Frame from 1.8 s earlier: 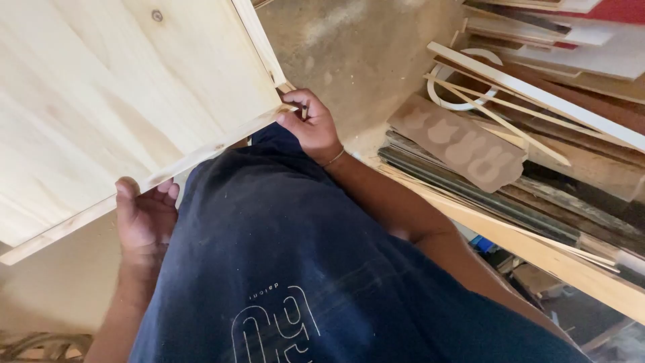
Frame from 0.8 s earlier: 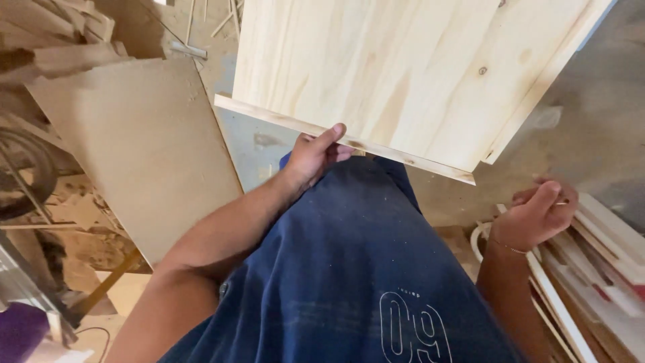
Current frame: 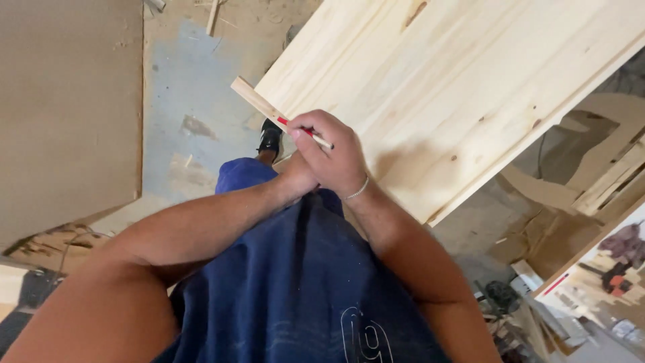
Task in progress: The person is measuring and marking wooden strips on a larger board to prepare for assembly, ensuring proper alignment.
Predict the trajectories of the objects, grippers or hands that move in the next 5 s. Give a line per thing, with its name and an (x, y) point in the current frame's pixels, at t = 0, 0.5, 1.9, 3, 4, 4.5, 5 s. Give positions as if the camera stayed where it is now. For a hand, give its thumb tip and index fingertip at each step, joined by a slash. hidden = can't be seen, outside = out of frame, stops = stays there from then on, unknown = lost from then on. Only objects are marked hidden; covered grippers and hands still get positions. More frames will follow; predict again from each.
red and tan pencil: (305, 133) (283, 111) (276, 110) (276, 110) (305, 102) (483, 231) (519, 288)
short knotty wooden strip: (297, 134) (283, 112) (281, 111) (282, 110) (312, 137) (321, 159) (299, 160)
left hand: (342, 157)/(335, 156) (341, 157)/(344, 160) (340, 158)/(340, 158) (341, 163)/(338, 161) (343, 172)/(340, 167) (350, 170)/(336, 169) (354, 194)/(352, 195)
right hand: (295, 128)/(287, 124) (277, 110)/(273, 103) (270, 108)/(268, 105) (270, 108)/(267, 104) (299, 101)/(298, 96) (481, 222)/(480, 217) (531, 287)/(513, 277)

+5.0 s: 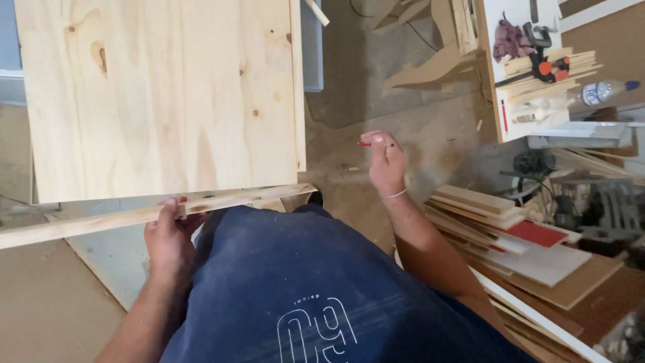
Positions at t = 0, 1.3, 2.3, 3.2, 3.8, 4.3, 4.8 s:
red and tan pencil: (375, 144) hidden (301, 70) (307, 144) stops
short knotty wooden strip: (151, 214) (294, 82) (233, 52) stops
long mitered wooden strip: (297, 61) (297, 61) (297, 61) (292, 41) stops
left hand: (172, 199)/(182, 200) (333, 53)/(331, 63) (316, 164)/(306, 166) (311, 163)/(307, 165) stops
right hand: (379, 134)/(364, 141) (396, 68)/(393, 44) (289, 67)/(301, 85) (305, 153)/(304, 152) stops

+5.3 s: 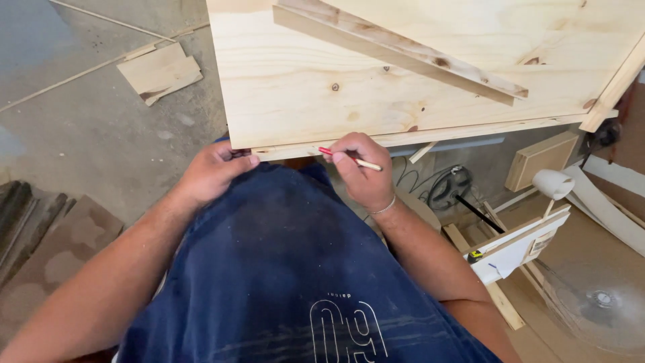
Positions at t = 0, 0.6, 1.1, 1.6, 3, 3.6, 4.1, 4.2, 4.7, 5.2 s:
red and tan pencil: (350, 159) (412, 209) (346, 190) (308, 196) (296, 188) (293, 196) (365, 192) (376, 193) (354, 133) (328, 126)
short knotty wooden strip: (401, 45) (401, 45) (401, 45) (401, 45) (401, 45) (401, 45) (401, 45) (401, 45) (406, 61) (411, 57)
long mitered wooden strip: (428, 135) (431, 131) (425, 129) (429, 126) (432, 124) (433, 121) (441, 112) stops
left hand: (258, 160)/(257, 154) (254, 153)/(253, 144) (255, 151)/(248, 143) (252, 151)/(250, 144) (257, 153)/(250, 152) (256, 150)/(250, 151) (211, 86)/(193, 100) (243, 67)/(226, 34) (291, 91)/(290, 66) (291, 94)/(288, 76)
right hand: (335, 150)/(331, 154) (415, 198)/(401, 199) (337, 192)/(334, 189) (300, 199)/(299, 192) (290, 193)/(285, 180) (288, 201)/(282, 190) (361, 191)/(362, 192) (373, 192)/(371, 190) (351, 137)/(340, 117) (322, 129)/(322, 114)

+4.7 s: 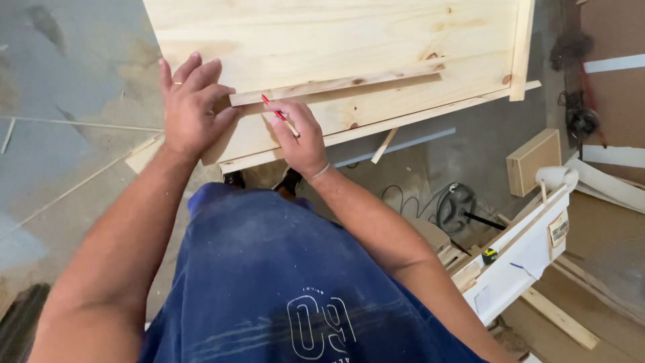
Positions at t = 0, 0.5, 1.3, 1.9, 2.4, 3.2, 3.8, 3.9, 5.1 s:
red and tan pencil: (280, 116) (263, 119) (290, 153) (425, 208) (516, 239) (563, 158) (603, 84) (604, 79) (570, 81)
short knotty wooden strip: (338, 84) (335, 80) (341, 82) (309, 79) stops
left hand: (239, 110)/(232, 91) (239, 113)/(232, 99) (240, 114)/(236, 96) (322, 140)/(328, 136) (476, 187)/(480, 184) (528, 94)/(551, 78) (537, 78)/(556, 64) (542, 74)/(553, 59) (553, 71)/(548, 44)
right hand: (278, 118)/(266, 106) (260, 122)/(256, 111) (286, 151)/(278, 151) (422, 208)/(420, 202) (521, 237)/(507, 235) (564, 153)/(556, 154) (602, 81)/(596, 85) (603, 77)/(596, 80) (570, 82)/(562, 84)

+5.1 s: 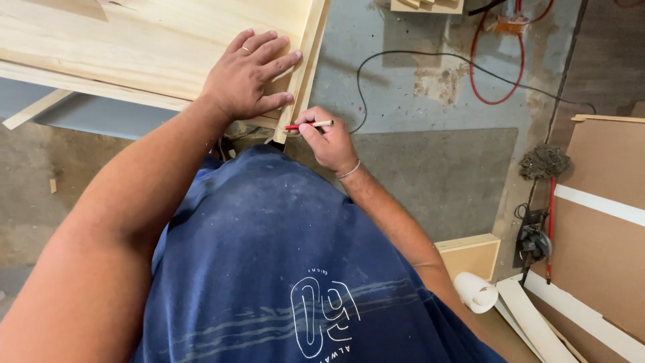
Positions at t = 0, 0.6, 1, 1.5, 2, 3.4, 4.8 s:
red and tan pencil: (308, 125) (307, 126) (307, 127) (308, 134) (328, 77) (340, 74) (329, 77)
long mitered wooden strip: (101, 89) (101, 89) (101, 89) (101, 89) (101, 89) (105, 88) (104, 107)
short plain wooden strip: (309, 40) (309, 40) (309, 40) (309, 40) (327, 16) (339, 13) (328, 34)
left hand: (292, 99)/(300, 54) (292, 100)/(299, 56) (292, 100)/(300, 56) (292, 101)/(300, 56) (310, 103)/(319, 54) (267, 136)/(292, 99) (251, 145)/(264, 132)
right hand: (303, 124)/(297, 124) (302, 124)/(296, 127) (303, 124)/(297, 129) (301, 131)/(298, 138) (318, 68)/(321, 65) (331, 68)/(329, 70) (321, 76)/(320, 72)

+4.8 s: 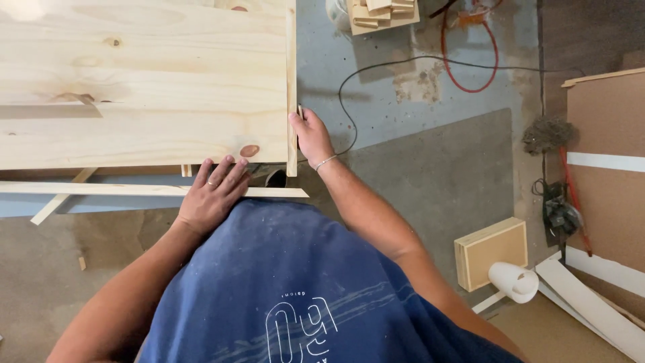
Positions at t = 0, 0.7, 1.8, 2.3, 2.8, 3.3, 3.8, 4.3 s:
red and tan pencil: (300, 113) (301, 113) (282, 112) (243, 102) (256, 99) (321, 127) (397, 140) (435, 86)
long mitered wooden strip: (106, 190) (112, 190) (51, 204) (71, 198) (40, 192) (72, 190) (123, 180) (123, 180)
short plain wooden strip: (291, 76) (292, 79) (242, 46) (227, 74) (224, 47) (220, 43) stops
left hand: (242, 190)/(251, 176) (244, 186)/(252, 176) (222, 197)/(229, 187) (192, 198)/(196, 186) (152, 214)/(152, 196) (176, 193)/(164, 176) (182, 137)/(175, 152) (192, 139)/(196, 151)
right hand: (293, 114)/(292, 110) (295, 114)/(294, 112) (273, 113)/(271, 116) (233, 105)/(245, 112) (249, 100)/(255, 97) (311, 125)/(310, 131) (395, 139)/(385, 144) (431, 87)/(422, 97)

